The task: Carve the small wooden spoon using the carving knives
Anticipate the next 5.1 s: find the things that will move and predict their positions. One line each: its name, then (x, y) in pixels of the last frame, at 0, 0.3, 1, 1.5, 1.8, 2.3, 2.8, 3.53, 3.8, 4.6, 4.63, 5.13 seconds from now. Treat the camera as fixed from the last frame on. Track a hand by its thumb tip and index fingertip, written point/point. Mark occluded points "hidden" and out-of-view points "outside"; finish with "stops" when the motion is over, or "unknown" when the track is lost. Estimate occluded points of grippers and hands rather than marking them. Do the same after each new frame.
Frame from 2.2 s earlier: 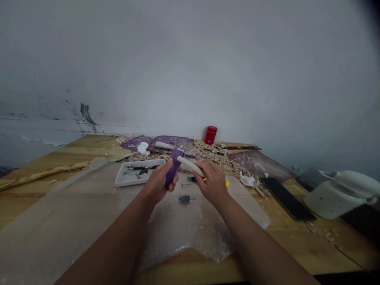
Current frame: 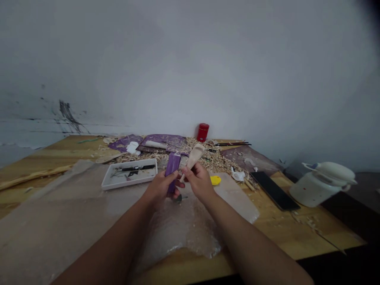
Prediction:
small wooden spoon: (191, 161) (194, 159) (169, 165) (164, 165) (163, 167) (164, 166) (164, 166) stops
folded purple sandpaper: (172, 169) (160, 168) hidden hidden hidden hidden hidden hidden hidden hidden hidden hidden
yellow and black utility knife: (213, 180) (213, 180) (196, 178) (196, 172) (191, 165) (183, 174) (183, 173) (185, 171) stops
left hand: (179, 172)/(180, 176) (164, 163)/(160, 159) (168, 165)/(174, 168) (161, 161)/(169, 171) (160, 161)/(168, 173) (161, 162)/(168, 176) (161, 161)/(169, 178) (162, 162)/(168, 177) (163, 163)/(166, 177) (162, 162)/(168, 178) (162, 163)/(168, 178) (166, 164)/(169, 179)
right hand: (185, 169)/(185, 170) (189, 164)/(188, 168) (193, 180)/(195, 176) (197, 175)/(198, 172) (190, 170)/(190, 159) (178, 179)/(179, 172) (178, 178)/(180, 171) (179, 176)/(182, 169) stops

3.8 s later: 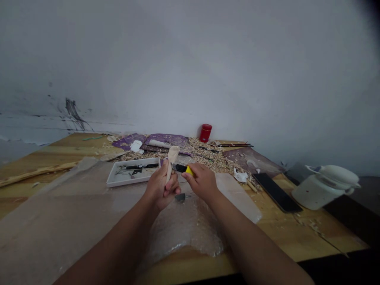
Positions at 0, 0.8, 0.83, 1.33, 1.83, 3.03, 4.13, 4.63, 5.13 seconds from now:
small wooden spoon: (170, 164) (171, 163) (171, 165) (172, 166) (177, 167) (178, 165) (185, 169) (179, 166) (179, 167)
yellow and black utility knife: (189, 170) (190, 168) (190, 168) (190, 170) (213, 156) (193, 171) (218, 154) (194, 171) (196, 168)
left hand: (168, 161)/(172, 176) (168, 161)/(173, 176) (168, 161)/(174, 176) (172, 163)/(174, 178) (174, 166)/(178, 182) (177, 166)/(179, 180) (183, 171)/(185, 191) (178, 168)/(182, 184) (179, 169)/(181, 186)
right hand: (184, 173)/(186, 168) (184, 172)/(186, 166) (184, 172)/(186, 166) (184, 173)/(186, 168) (211, 154)/(208, 156) (185, 174)/(190, 173) (217, 152)/(214, 158) (186, 173)/(191, 172) (187, 170)/(193, 170)

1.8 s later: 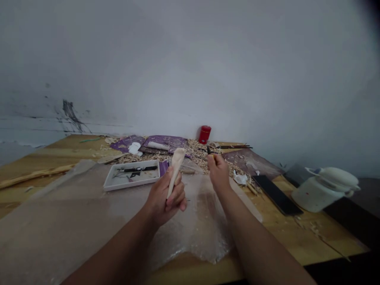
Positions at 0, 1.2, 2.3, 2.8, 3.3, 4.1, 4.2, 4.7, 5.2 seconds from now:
small wooden spoon: (176, 170) (177, 167) (184, 172) (178, 169) (178, 170) (178, 168) (178, 168) (184, 172) (184, 171)
yellow and black utility knife: (213, 158) (192, 173) (218, 155) (193, 173) (195, 170) (195, 168) (195, 168) (198, 167) (202, 167)
left hand: (173, 169)/(177, 186) (176, 168)/(178, 183) (182, 174)/(184, 195) (177, 171)/(181, 188) (178, 171)/(180, 189) (176, 170)/(177, 189) (176, 170)/(178, 188) (183, 177)/(184, 199) (181, 174)/(184, 195)
right hand: (211, 155)/(207, 157) (184, 176)/(190, 175) (217, 153)/(214, 159) (185, 176)/(191, 175) (186, 173)/(192, 172) (187, 170)/(194, 169) (187, 170)/(194, 169) (219, 151)/(215, 158) (196, 166)/(195, 166)

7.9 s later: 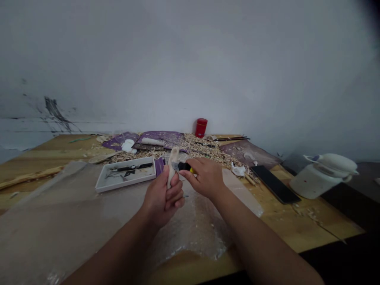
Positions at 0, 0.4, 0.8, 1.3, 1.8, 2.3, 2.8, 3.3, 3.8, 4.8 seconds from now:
yellow and black utility knife: (191, 169) (197, 162) (195, 165) (190, 170) (195, 165) (189, 169) (190, 168) (209, 147) (190, 170) (193, 168)
right hand: (182, 172)/(188, 167) (196, 158)/(198, 156) (187, 165)/(191, 165) (180, 174)/(185, 169) (189, 165)/(192, 166) (180, 174)/(186, 171) (179, 173)/(186, 170) (207, 150)/(205, 154) (180, 173)/(189, 172) (184, 169)/(190, 172)

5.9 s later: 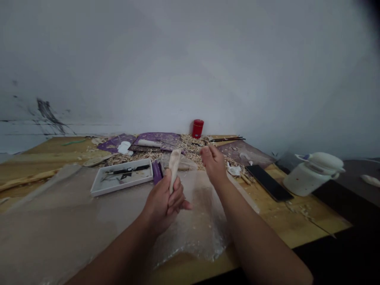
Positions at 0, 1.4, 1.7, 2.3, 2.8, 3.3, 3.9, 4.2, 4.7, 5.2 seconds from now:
small wooden spoon: (174, 170) (171, 167) (183, 176) (171, 164) (172, 165) (170, 164) (171, 165) (171, 165) (173, 169) (172, 166)
yellow and black utility knife: (207, 148) (199, 167) (202, 165) (181, 173) (180, 177) (180, 174) (180, 173) (179, 176) (188, 161) (184, 169)
left hand: (170, 171)/(178, 189) (165, 169)/(163, 168) (182, 184)/(187, 181) (171, 183)/(174, 173) (178, 182)/(177, 175) (175, 184)/(175, 177) (176, 186)/(176, 180) (177, 185)/(177, 178) (181, 193)/(178, 185) (178, 190)/(176, 182)
right hand: (206, 150)/(202, 156) (188, 165)/(189, 162) (194, 158)/(192, 152) (177, 177)/(182, 177) (176, 181)/(181, 181) (173, 180)/(180, 177) (176, 177)/(182, 178) (174, 181)/(180, 181) (186, 163)/(192, 165) (179, 172)/(186, 174)

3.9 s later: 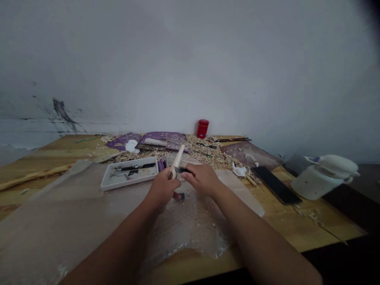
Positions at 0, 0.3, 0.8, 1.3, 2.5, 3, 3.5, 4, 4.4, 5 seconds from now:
small wooden spoon: (177, 162) (177, 162) (179, 167) (178, 164) (184, 169) (175, 165) (181, 169) (176, 165) (175, 165) (182, 169)
yellow and black utility knife: (185, 170) (184, 174) (194, 160) (190, 167) (211, 150) (183, 174) (196, 159) (187, 168) (182, 173) (205, 155)
left hand: (182, 183)/(181, 177) (182, 182)/(182, 175) (186, 190)/(184, 182) (183, 187)/(182, 179) (188, 193)/(183, 186) (180, 192)/(180, 181) (185, 198)/(182, 189) (181, 190)/(177, 185) (180, 192)/(178, 186) (184, 197)/(180, 188)
right hand: (182, 174)/(187, 175) (180, 178)/(186, 179) (192, 161)/(197, 163) (185, 170)/(191, 171) (207, 152)/(208, 156) (179, 176)/(187, 177) (198, 156)/(203, 158) (182, 171)/(188, 173) (180, 175)/(186, 175) (202, 155)/(203, 161)

